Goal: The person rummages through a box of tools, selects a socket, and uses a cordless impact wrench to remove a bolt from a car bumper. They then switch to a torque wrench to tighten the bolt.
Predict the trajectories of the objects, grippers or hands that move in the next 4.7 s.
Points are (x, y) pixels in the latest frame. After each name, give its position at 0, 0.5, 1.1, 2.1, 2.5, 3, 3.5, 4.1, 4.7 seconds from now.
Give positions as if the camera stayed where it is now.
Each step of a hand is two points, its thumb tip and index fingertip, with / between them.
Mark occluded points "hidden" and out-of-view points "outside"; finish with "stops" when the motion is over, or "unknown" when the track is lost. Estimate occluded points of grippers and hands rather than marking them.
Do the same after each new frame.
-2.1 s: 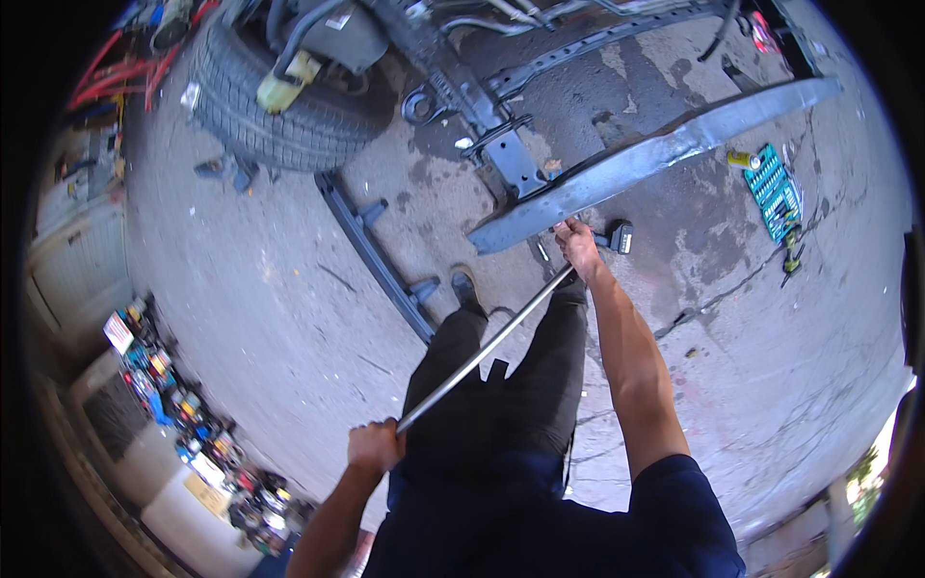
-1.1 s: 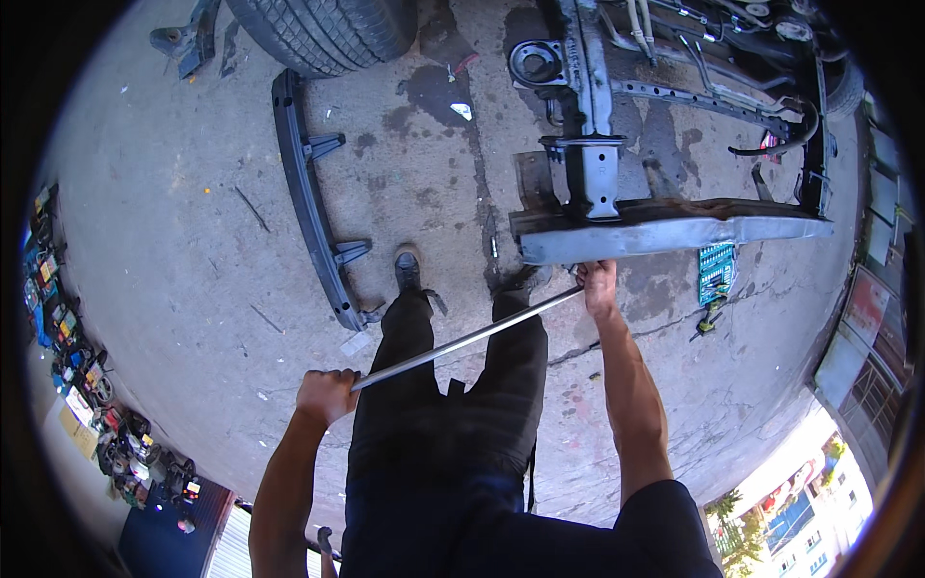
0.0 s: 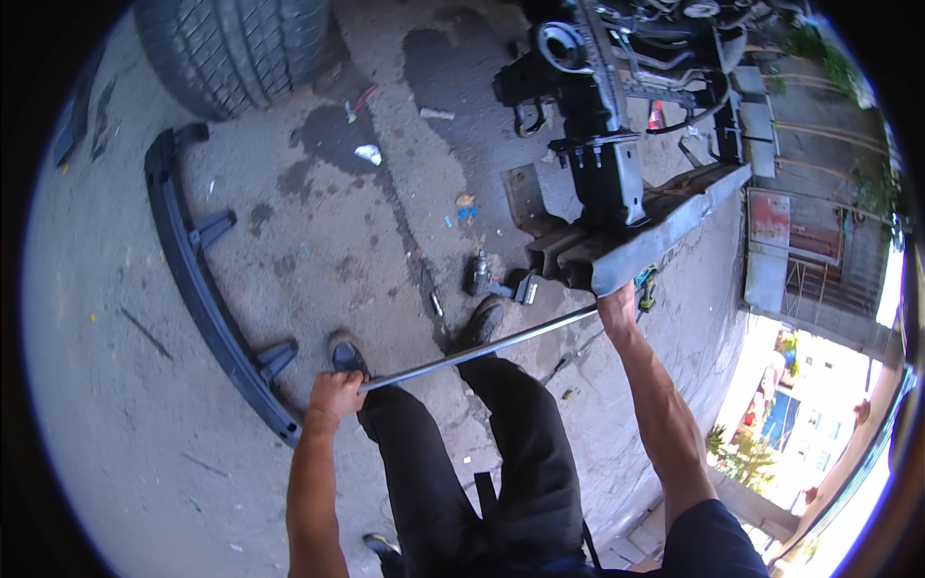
long steel breaker bar: (480, 351) (479, 384) (518, 435) (499, 429) (468, 388) (469, 349) (474, 398) (584, 421) (469, 381)
deep chrome socket: hidden hidden (565, 268) (554, 267) (560, 268) (567, 268) (574, 269) (545, 257) (577, 269)
left hand: (364, 385)/(355, 387) (357, 459)/(343, 461) outside outside (324, 476)/(317, 478) (346, 378)/(340, 379) (329, 511)/(318, 515) outside (325, 468)/(318, 469)
right hand: (599, 267)/(593, 262) (584, 265)/(579, 258) (564, 270)/(557, 265) (555, 264)/(538, 260) (568, 266)/(556, 259) (585, 271)/(578, 266) (571, 266)/(563, 255) (555, 257)/(533, 256) (574, 262)/(564, 252)

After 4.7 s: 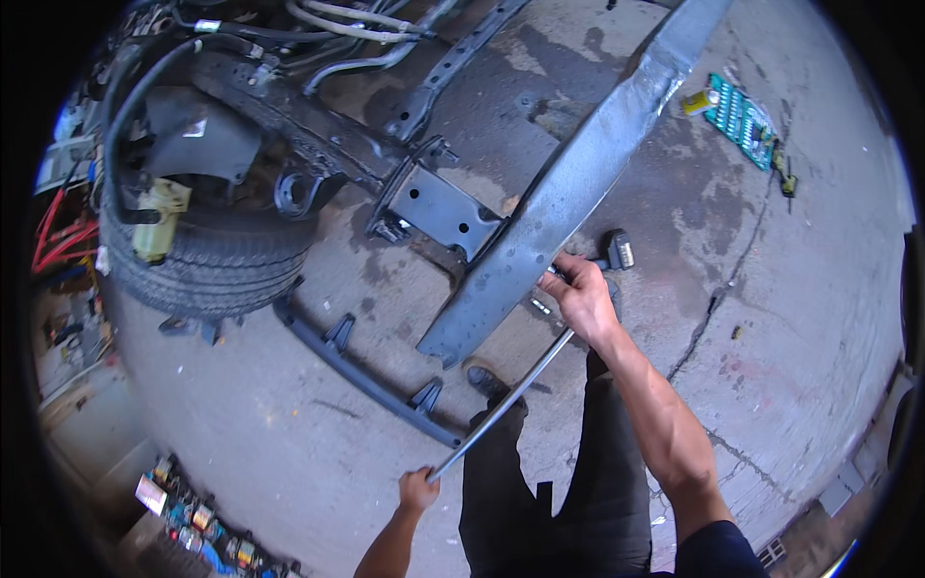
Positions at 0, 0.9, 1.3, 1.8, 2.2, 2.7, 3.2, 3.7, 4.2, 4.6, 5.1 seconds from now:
long steel breaker bar: (506, 403) (501, 405) (457, 467) (473, 483) (480, 508) (452, 482) (479, 487) (491, 482) (494, 472) (504, 425) (535, 359)
deep chrome socket: (554, 270) (538, 266) (512, 315) (503, 289) (489, 288) (492, 288) (522, 275) (549, 263) (556, 262) (579, 262) hidden
left hand: (438, 476)/(434, 477) (441, 468)/(427, 475) (395, 566)/(379, 575) outside outside outside outside (421, 567)/(415, 562) (428, 553)/(423, 550) (443, 477)/(438, 474) (480, 380)/(478, 379)
right hand: (534, 273)/(536, 257) (554, 293)/(555, 281) (526, 343)/(527, 331) (514, 310)/(508, 306) (493, 298)/(489, 303) (494, 294)/(496, 304) (514, 281)/(526, 293) (538, 259)/(550, 279) (546, 257)/(562, 276) (567, 260)/(576, 272) (568, 266)/(582, 254)

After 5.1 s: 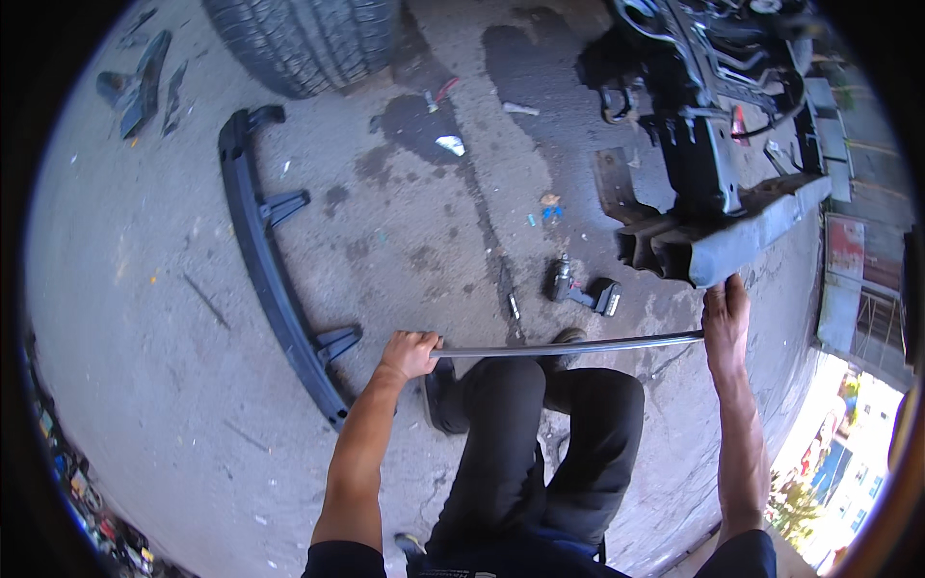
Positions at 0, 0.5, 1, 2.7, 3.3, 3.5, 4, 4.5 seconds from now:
long steel breaker bar: (571, 348) hidden hidden (674, 366) (681, 342) (686, 339) (664, 360) (620, 377)
left hand: (433, 351)/(431, 349) (414, 240)/(389, 222) (405, 243)/(383, 223) (671, 353)/(668, 321) (677, 347)/(686, 327) (678, 348)/(688, 332) (678, 348)/(676, 326) (655, 398)/(635, 365)
right hand: (713, 271)/(706, 271) (708, 280)/(718, 259) (698, 272)/(709, 262) (659, 366)/(665, 351) (670, 347)/(674, 332) (673, 345)/(677, 330) (663, 365)/(656, 347) (653, 383)/(648, 366)

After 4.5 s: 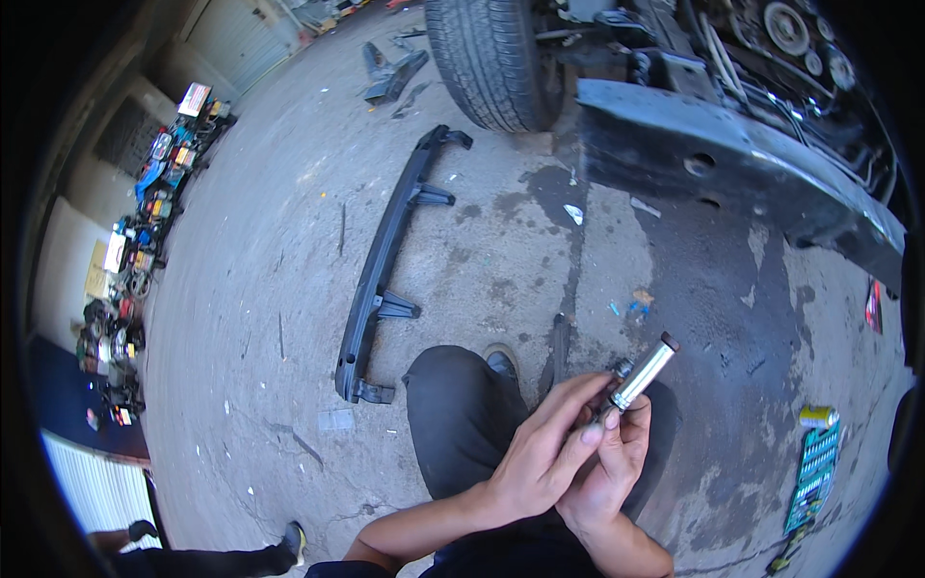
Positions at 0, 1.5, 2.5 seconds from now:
long steel breaker bar: (561, 361) (554, 383) (521, 304)
deep chrome socket: (643, 373) (677, 404) (705, 415)
left hand: (599, 433)/(599, 377) (561, 402)/(560, 370) (430, 210)/(438, 206)
right hand: (612, 415)/(620, 397) (702, 401)/(695, 401) (693, 426)/(711, 417)

